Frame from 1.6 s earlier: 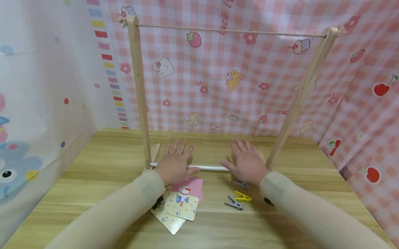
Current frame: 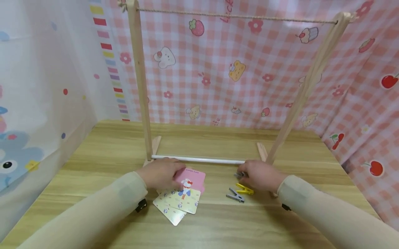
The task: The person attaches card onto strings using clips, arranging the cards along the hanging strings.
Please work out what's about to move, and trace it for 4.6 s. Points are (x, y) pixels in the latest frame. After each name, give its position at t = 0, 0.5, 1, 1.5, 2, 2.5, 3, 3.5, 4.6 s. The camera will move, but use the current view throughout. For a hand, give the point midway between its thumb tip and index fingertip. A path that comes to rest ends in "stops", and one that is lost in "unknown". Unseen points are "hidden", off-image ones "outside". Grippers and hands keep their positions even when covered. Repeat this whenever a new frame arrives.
pink and yellow bunny card: (188, 190) (188, 191) (188, 190) (187, 184) (187, 175) (188, 151) (186, 128) (185, 115) (188, 79)
gray plastic clothespin: (241, 174) (239, 177) (239, 177) (239, 164) (237, 149) (231, 137) (223, 122) (217, 113) (211, 70)
left hand: (185, 174) (186, 176) (184, 173) (185, 165) (185, 154) (184, 138) (183, 118) (180, 107) (181, 76)
right hand: (237, 176) (237, 178) (238, 176) (233, 161) (231, 149) (228, 136) (222, 123) (218, 115) (213, 73)

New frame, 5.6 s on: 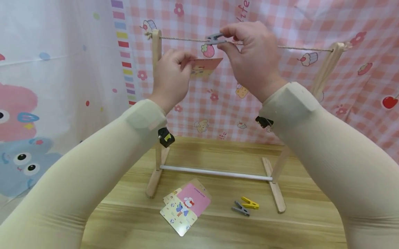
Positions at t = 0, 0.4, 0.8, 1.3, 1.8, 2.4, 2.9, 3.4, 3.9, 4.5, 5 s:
gray plastic clothespin: (215, 39) (210, 46) (209, 51) (207, 53) stops
right hand: (216, 43) (210, 49) (209, 56) (206, 59) (205, 61) (203, 62) (204, 62) (203, 59) (202, 60) (201, 62) (201, 56)

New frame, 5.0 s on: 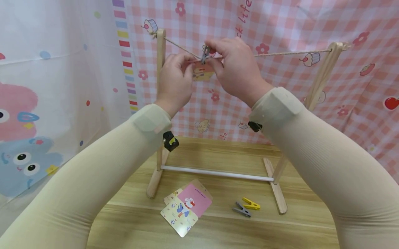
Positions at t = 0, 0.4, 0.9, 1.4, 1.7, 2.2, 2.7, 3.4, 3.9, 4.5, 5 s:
gray plastic clothespin: (205, 54) (206, 52) (208, 45) (206, 38) stops
left hand: (195, 65) (193, 63) (189, 57) (189, 58) (189, 63) (202, 99) (207, 148) (199, 183) (198, 193) stops
right hand: (202, 55) (204, 51) (206, 46) (209, 47) (215, 50) (229, 87) (231, 136) (234, 178) (233, 190) (232, 198) (232, 201)

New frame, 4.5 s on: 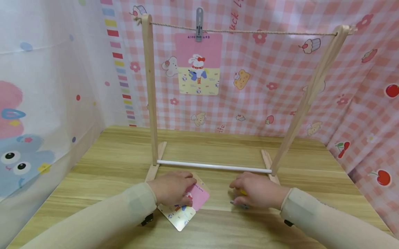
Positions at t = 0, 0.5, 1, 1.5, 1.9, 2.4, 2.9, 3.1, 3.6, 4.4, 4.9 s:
pink and yellow bunny card: (184, 207) (184, 206) (184, 206) (183, 206) (183, 205) (182, 204) (182, 201) stops
gray plastic clothespin: (237, 203) (235, 199) (234, 199) (234, 199) (233, 198) (232, 193) (231, 189) stops
left hand: (194, 189) (194, 188) (193, 189) (192, 188) (191, 187) (191, 186) (191, 179) stops

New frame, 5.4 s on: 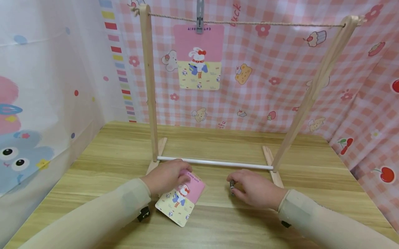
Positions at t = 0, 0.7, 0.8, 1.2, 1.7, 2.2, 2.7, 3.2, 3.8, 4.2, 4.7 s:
pink and yellow bunny card: (180, 198) (175, 196) (176, 195) (178, 195) (182, 196) (187, 192) (191, 186) (196, 175) (200, 158) (204, 139) (215, 117)
gray plastic clothespin: (232, 184) (232, 184) (232, 184) (232, 184) (232, 184) (232, 184) (232, 184) (234, 179) (236, 160) (238, 142) (243, 119)
left hand: (191, 173) (188, 170) (189, 169) (191, 170) (192, 169) (192, 166) (192, 161) (192, 156) (191, 144) (195, 131) (203, 115)

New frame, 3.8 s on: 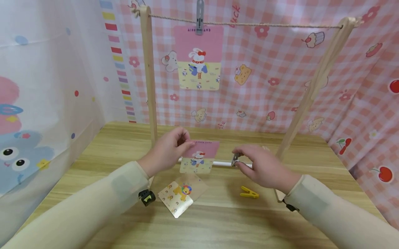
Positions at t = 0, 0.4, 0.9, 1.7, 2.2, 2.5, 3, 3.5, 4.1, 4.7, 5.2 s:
pink and yellow bunny card: (199, 158) (203, 139) (215, 117) (227, 93) (233, 73) (241, 64) (242, 57) (240, 55) stops
gray plastic clothespin: (235, 160) (238, 142) (243, 119) (258, 91) (269, 49) (273, 27) (266, 19) (262, 24) (256, 33) (252, 35) (252, 39)
left hand: (191, 144) (195, 131) (202, 115) (213, 87) (222, 65) (228, 53) (234, 47) (231, 46) (228, 48) (228, 49) (228, 51)
right hand: (231, 158) (236, 141) (242, 119) (258, 90) (272, 49) (276, 26) (265, 17) (261, 23) (255, 32) (252, 34) (251, 39)

